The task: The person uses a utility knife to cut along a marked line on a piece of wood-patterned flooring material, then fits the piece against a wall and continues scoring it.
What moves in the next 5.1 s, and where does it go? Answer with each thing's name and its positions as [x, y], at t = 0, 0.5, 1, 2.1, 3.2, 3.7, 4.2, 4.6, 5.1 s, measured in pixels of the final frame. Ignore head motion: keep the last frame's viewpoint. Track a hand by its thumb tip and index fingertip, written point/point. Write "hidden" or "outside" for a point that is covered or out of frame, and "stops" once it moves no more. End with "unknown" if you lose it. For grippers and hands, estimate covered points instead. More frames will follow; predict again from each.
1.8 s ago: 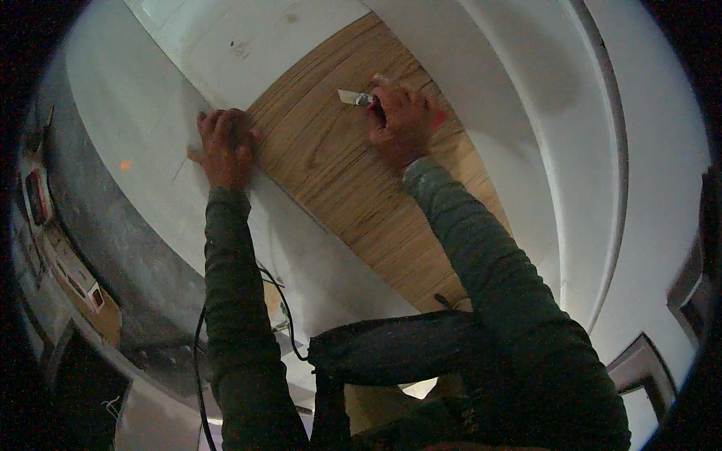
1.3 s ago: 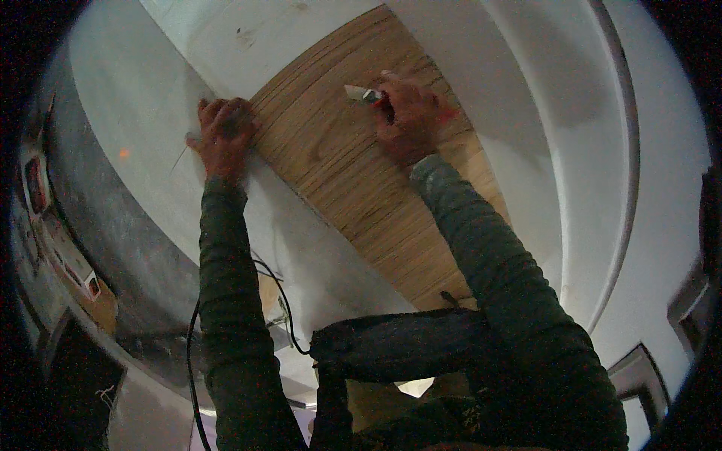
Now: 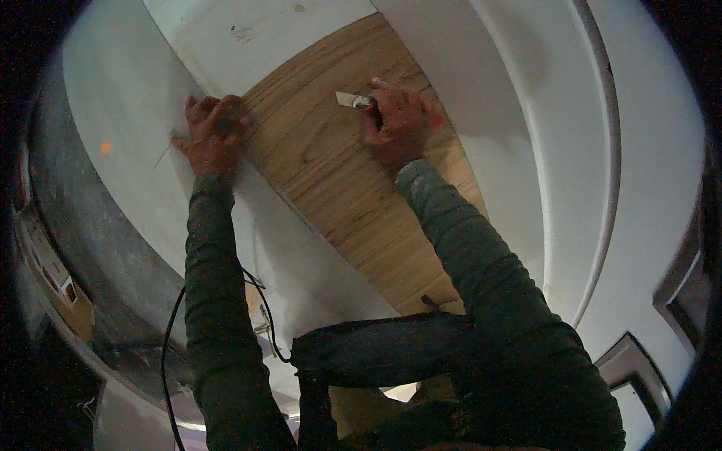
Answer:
red utility knife: [372, 106] [375, 103] [380, 104] [364, 87] [359, 82] [354, 82] [356, 80] [357, 83] [362, 85]
long grey flooring plank: [282, 250] [282, 250] [272, 244] [266, 238] [265, 239] [263, 240] [265, 236] stops
left hand: [241, 121]/[235, 101] [238, 126]/[234, 101] [225, 145]/[168, 140] [211, 127]/[173, 122] [206, 126]/[171, 126] [202, 125]/[168, 125] [208, 122]/[173, 122] [211, 126]/[176, 122] [207, 118]/[174, 116]
right hand: [370, 107]/[374, 92] [373, 108]/[373, 93] [375, 109]/[376, 92] [363, 92]/[362, 76] [357, 86]/[356, 72] [354, 86]/[353, 71] [355, 86]/[353, 70] [359, 88]/[355, 72] [357, 89]/[359, 72]

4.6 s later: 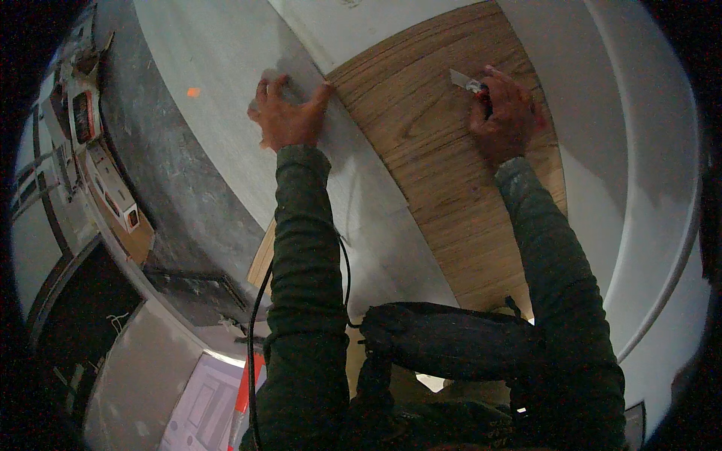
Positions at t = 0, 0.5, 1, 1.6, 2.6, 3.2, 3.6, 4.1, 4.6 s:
red utility knife: [483, 90] [487, 93] [484, 85] [499, 93] [488, 86] [493, 87] [492, 87] [493, 91] [493, 101]
long grey flooring plank: [363, 210] [365, 209] [364, 205] [379, 220] [373, 220] [378, 223] [381, 226] [374, 213] [374, 213]
left hand: [327, 90]/[288, 77] [324, 80]/[287, 70] [313, 67]/[297, 60] [377, 129]/[306, 99] [401, 193]/[326, 166] [402, 194]/[329, 165] [403, 196]/[328, 167] [331, 102]/[300, 80] [333, 104]/[314, 80]
right hand: [483, 95]/[484, 79] [481, 95]/[487, 80] [483, 89]/[485, 72] [504, 93]/[505, 81] [492, 89]/[498, 72] [497, 86]/[502, 71] [490, 93]/[499, 69] [491, 96]/[496, 80] [492, 104]/[495, 87]

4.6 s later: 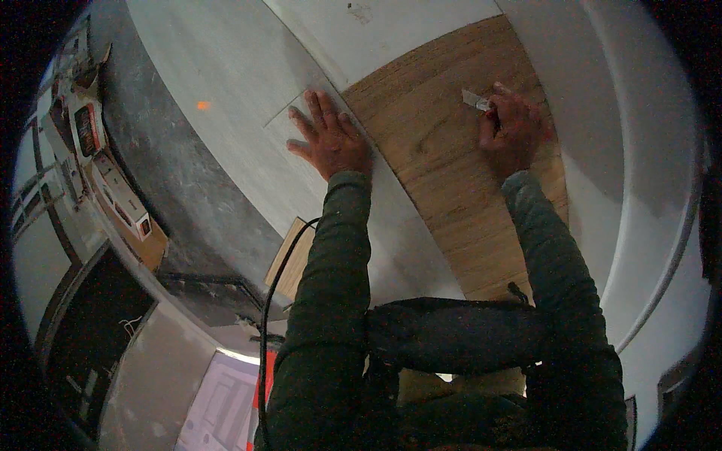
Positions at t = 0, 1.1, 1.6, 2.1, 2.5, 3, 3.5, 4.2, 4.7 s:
red utility knife: [492, 108] [391, 136] [389, 134] [389, 133] [389, 135] [385, 134] [384, 138] [385, 141] [387, 146]
left hand: [339, 114]/[320, 91] [368, 116]/[339, 94] [369, 113]/[341, 92] unknown
right hand: [491, 111]/[494, 96] [372, 115]/[382, 126] [367, 117]/[376, 125] [367, 116]/[373, 123] [368, 114]/[375, 125] [360, 110]/[377, 129] [361, 113]/[376, 135] [364, 117]/[377, 140] [367, 120]/[380, 142]

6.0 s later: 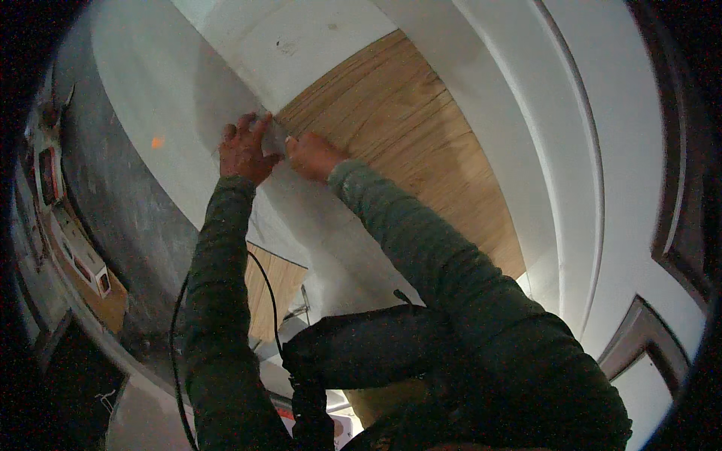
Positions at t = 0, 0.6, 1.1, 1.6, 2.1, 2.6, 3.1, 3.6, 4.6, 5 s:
red utility knife: [296, 149] [294, 155] [293, 154] [296, 159] [314, 171] [366, 135] [354, 127] stops
left hand: [276, 156]/[273, 112] [278, 157]/[299, 106] [278, 156]/[300, 104] [275, 160]/[299, 106] [275, 157]/[298, 105] [274, 153]/[299, 96] [273, 149]/[250, 100] [274, 150]/[245, 117] unknown
right hand: [283, 143]/[300, 154] [280, 158]/[291, 160] [281, 149]/[294, 161] [287, 156]/[301, 168] [297, 162]/[311, 181] [353, 129]/[351, 139] [344, 112]/[346, 132] [344, 118]/[347, 133] stops

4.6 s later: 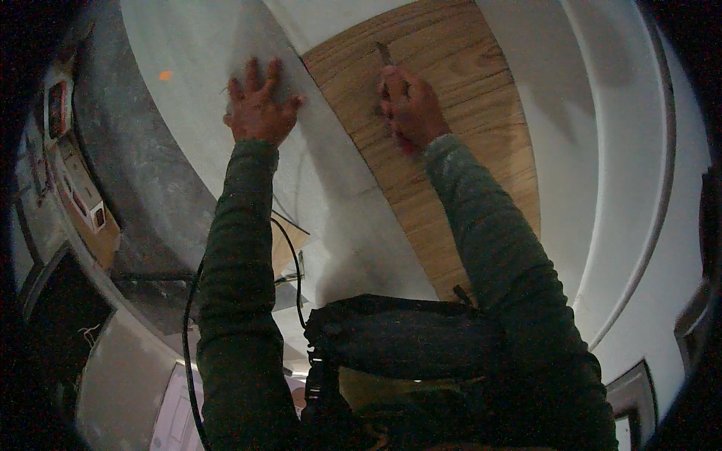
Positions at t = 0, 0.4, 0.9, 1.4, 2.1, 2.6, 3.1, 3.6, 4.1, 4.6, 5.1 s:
red utility knife: [393, 79] [392, 80] [394, 77] [396, 81] [447, 241] [525, 295] [538, 313] [526, 277] [499, 203] [496, 193] [496, 193]
long grey flooring plank: [336, 200] [334, 201] [336, 199] [340, 200] [367, 248] [367, 248] [367, 248] [368, 193] [332, 223] [323, 226] [294, 208]
right hand: [386, 73]/[384, 88] [384, 73]/[384, 90] [385, 73]/[383, 94] [391, 84]/[392, 100] [424, 195]/[423, 199] [504, 265]/[499, 265] [516, 279]/[519, 272] [502, 257]/[510, 245] [484, 194]/[497, 182] [507, 139]/[507, 138] [502, 138]/[506, 142]

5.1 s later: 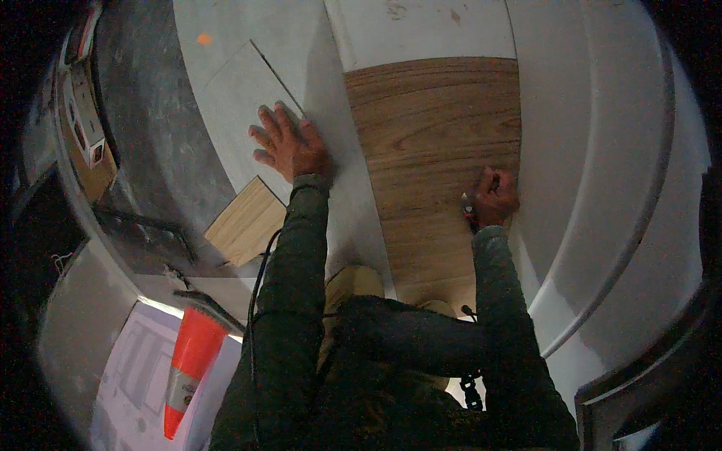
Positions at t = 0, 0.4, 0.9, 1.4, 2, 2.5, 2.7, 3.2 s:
wood-patterned flooring piece: [434, 87] [434, 87] [434, 87] [434, 82] [358, 88] [414, 82] [404, 76] [425, 83]
long grey flooring plank: [305, 186] [300, 186] [354, 238] stops
left hand: [306, 122]/[277, 104] [301, 123]/[273, 108] [363, 93]/[320, 60] [399, 78]/[380, 46] [372, 122]/[359, 111] [434, 128]/[432, 128] [357, 82]/[332, 46] [378, 96]/[337, 54]
right hand: [488, 168]/[491, 172] [484, 170]/[487, 174] [486, 157]/[489, 161] [487, 158]/[490, 164] [483, 154]/[485, 162] stops

